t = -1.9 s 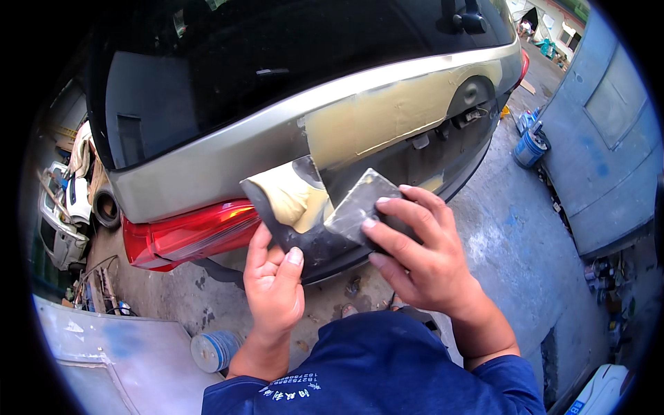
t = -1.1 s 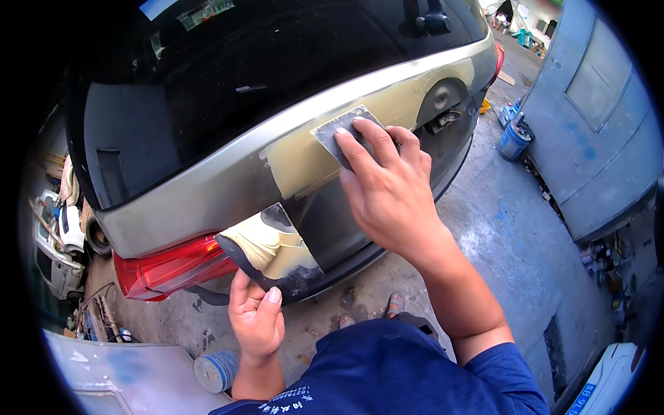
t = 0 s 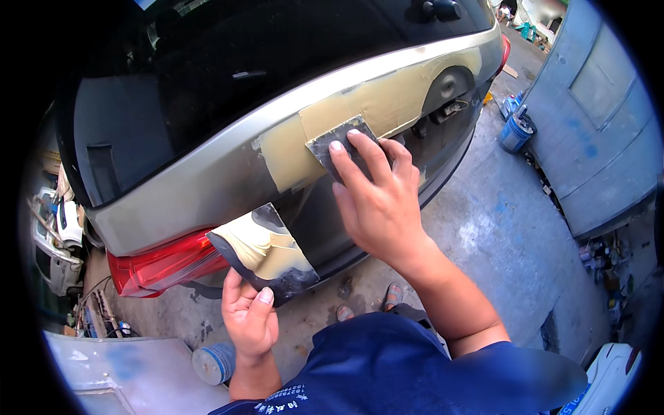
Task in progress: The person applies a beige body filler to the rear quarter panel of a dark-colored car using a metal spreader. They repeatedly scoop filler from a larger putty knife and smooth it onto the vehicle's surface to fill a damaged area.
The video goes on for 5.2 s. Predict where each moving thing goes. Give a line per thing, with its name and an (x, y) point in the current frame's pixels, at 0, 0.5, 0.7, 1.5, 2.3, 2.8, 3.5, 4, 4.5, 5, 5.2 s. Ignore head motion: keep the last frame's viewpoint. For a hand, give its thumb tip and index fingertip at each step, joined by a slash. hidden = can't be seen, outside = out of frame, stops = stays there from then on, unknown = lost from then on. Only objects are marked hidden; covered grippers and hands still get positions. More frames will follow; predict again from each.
small metal spreader: (343, 147) (352, 185) (334, 251) (324, 131) (330, 258) (289, 146) (294, 282) (323, 240) (337, 234) (403, 122) (387, 107)
large metal putty blade with beige filler: (262, 251) (260, 251) (277, 251) (249, 261) (255, 258) (241, 273) (250, 269) (261, 239) (293, 216) (302, 229) (307, 244)
left hand: (268, 297)/(244, 251) (263, 298)/(238, 247) (279, 294)/(256, 242) (253, 306)/(226, 255) (259, 306)/(230, 248) (246, 316)/(217, 266) (253, 313)/(231, 261) (270, 287)/(244, 241) (304, 277)/(281, 224) (303, 278)/(280, 232) (311, 293)/(288, 244)
right hand: (350, 187)/(339, 150) (351, 219)/(347, 189) (350, 301)/(339, 264) (337, 175)/(323, 131) (346, 297)/(327, 268) (307, 189)/(284, 148) (326, 326)/(303, 293) (343, 285)/(332, 259) (363, 278)/(349, 254) (410, 163)/(409, 126) (392, 144)/(386, 107)

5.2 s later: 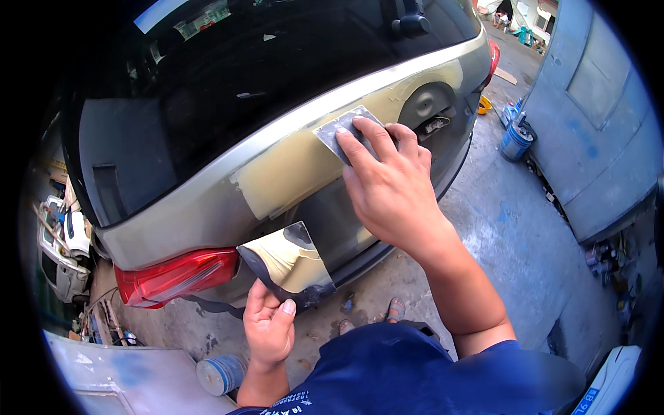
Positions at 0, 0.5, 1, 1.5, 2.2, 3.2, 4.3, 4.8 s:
small metal spreader: (351, 135) (340, 132) (336, 135) (343, 175) (338, 186) (350, 177) (316, 148) (334, 200)
large metal putty blade with beige filler: (287, 265) (292, 267) (289, 263) (281, 263) (274, 263) (271, 265) (263, 266) (263, 263)
left hand: (291, 309)/(270, 265) (294, 306)/(275, 264) (291, 305)/(271, 261) (281, 304)/(261, 260) (277, 303)/(256, 259) (275, 307)/(253, 262) (268, 307)/(246, 264) (265, 303)/(242, 258)
right hand: (359, 170)/(349, 135) (347, 166)/(339, 132) (346, 174)/(335, 139) (346, 209)/(338, 177) (338, 218)/(332, 188) (351, 217)/(345, 181) (326, 189)/(313, 150) (336, 231)/(330, 203)

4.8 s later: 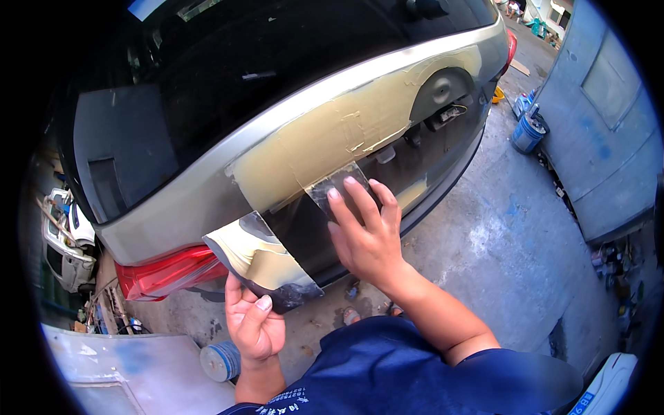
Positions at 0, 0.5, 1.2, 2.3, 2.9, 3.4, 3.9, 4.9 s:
small metal spreader: (339, 192) (336, 225) (329, 132) (336, 261) (380, 273) (394, 262) (396, 211) (374, 103)
large metal putty blade with beige filler: (262, 260) (254, 258) (237, 272) (268, 255) (343, 223) (346, 259) (345, 228) hidden
left hand: (264, 303)/(240, 254) (256, 305)/(227, 249) (243, 315)/(217, 265) (271, 300)/(246, 246) (344, 294)/(339, 240) (327, 268)/(333, 234) (335, 258)/(331, 221) unknown
right hand: (341, 226)/(334, 196) (357, 266)/(347, 238) (329, 167)/(330, 124) (358, 298)/(341, 270) (395, 272)/(387, 242) (425, 282)/(409, 276) (407, 262)/(408, 232) (378, 140)/(375, 101)

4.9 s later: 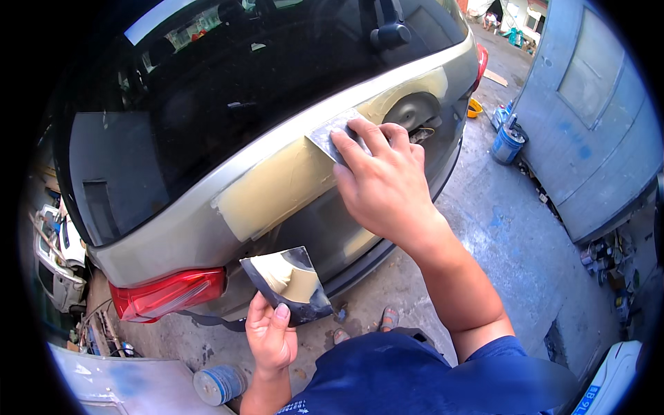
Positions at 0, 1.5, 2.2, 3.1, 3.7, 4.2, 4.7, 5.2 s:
small metal spreader: (340, 137) (350, 194) (316, 156) (332, 264) (338, 137) (307, 195) (303, 293) (352, 291)
large metal putty blade with beige filler: hidden (278, 271) hidden (267, 269) (252, 287) (250, 288) (260, 279) (266, 252)
right hand: (345, 170)/(341, 135) (351, 231)/(349, 197) (320, 193)/(314, 157) (346, 293)/(332, 265) (336, 165)/(339, 129) (310, 232)/(304, 197) (335, 326)/(315, 292) (373, 295)/(357, 268)

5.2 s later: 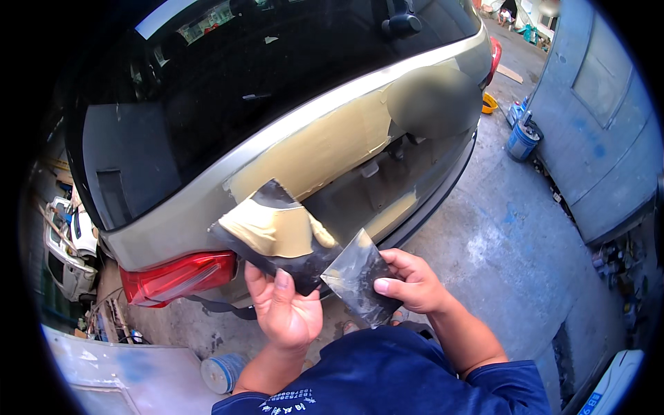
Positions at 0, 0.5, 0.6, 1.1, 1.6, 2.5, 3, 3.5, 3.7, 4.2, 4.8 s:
small metal spreader: (362, 278) (422, 220) (412, 224) (425, 181) (414, 131) (391, 111) (383, 131) (385, 163) (395, 160) (374, 117) (368, 116)
large metal putty blade with beige filler: (277, 234) (348, 248) (359, 250) (374, 218) (344, 227) (334, 255) (334, 256) (324, 251) stops
left hand: (284, 278)/(256, 241) (341, 266)/(349, 243) (343, 265)/(344, 239) (367, 247)/(357, 217) (343, 271)/(325, 238) (326, 282)/(316, 250) (326, 282)/(316, 252) (318, 280)/(305, 248) stops
right hand: (383, 282)/(368, 255) (440, 241)/(434, 198) (437, 247)/(428, 223) (436, 226)/(438, 194) (419, 167)/(419, 131) (396, 140)/(391, 107) (387, 165)/(382, 131) (384, 193)/(384, 162) (395, 193)/(395, 161) (378, 153)/(374, 118) (374, 151)/(369, 116)

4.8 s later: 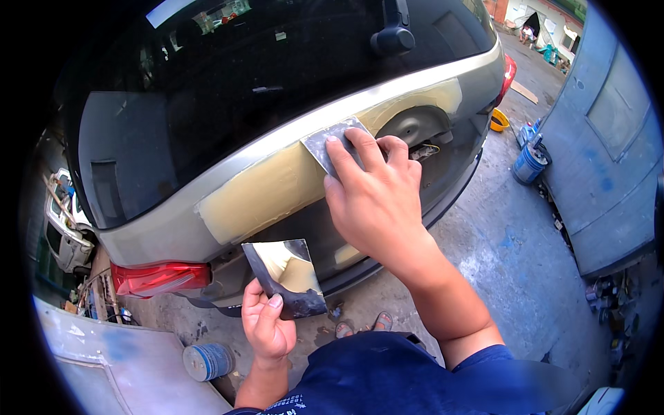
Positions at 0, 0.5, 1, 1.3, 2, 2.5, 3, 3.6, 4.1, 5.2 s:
small metal spreader: (337, 146) (350, 192) (343, 249) (388, 138) (311, 173) (317, 217) (342, 202) (337, 173) (325, 268) (369, 272)
large metal putty blade with beige filler: (284, 276) (278, 273) (271, 263) (262, 271) (251, 275) (247, 277) (247, 267) (252, 272) (273, 266) (324, 280)
left hand: (275, 302)/(269, 271) (271, 301)/(261, 268) (272, 294)/(252, 258) (261, 303)/(244, 265) (251, 304)/(235, 270) (246, 305)/(231, 271) (247, 297)/(227, 259) (250, 299)/(236, 265) (271, 297)/(256, 259) (305, 289)/(311, 264)
right hand: (341, 184)/(339, 146) (347, 222)/(345, 191) (355, 282)/(347, 253) (377, 165)/(390, 130) (310, 211)/(310, 172) (319, 247)/(315, 216) (353, 242)/(353, 207) (338, 209)/(339, 173) (343, 313)/(331, 274) (395, 297)/(381, 279)

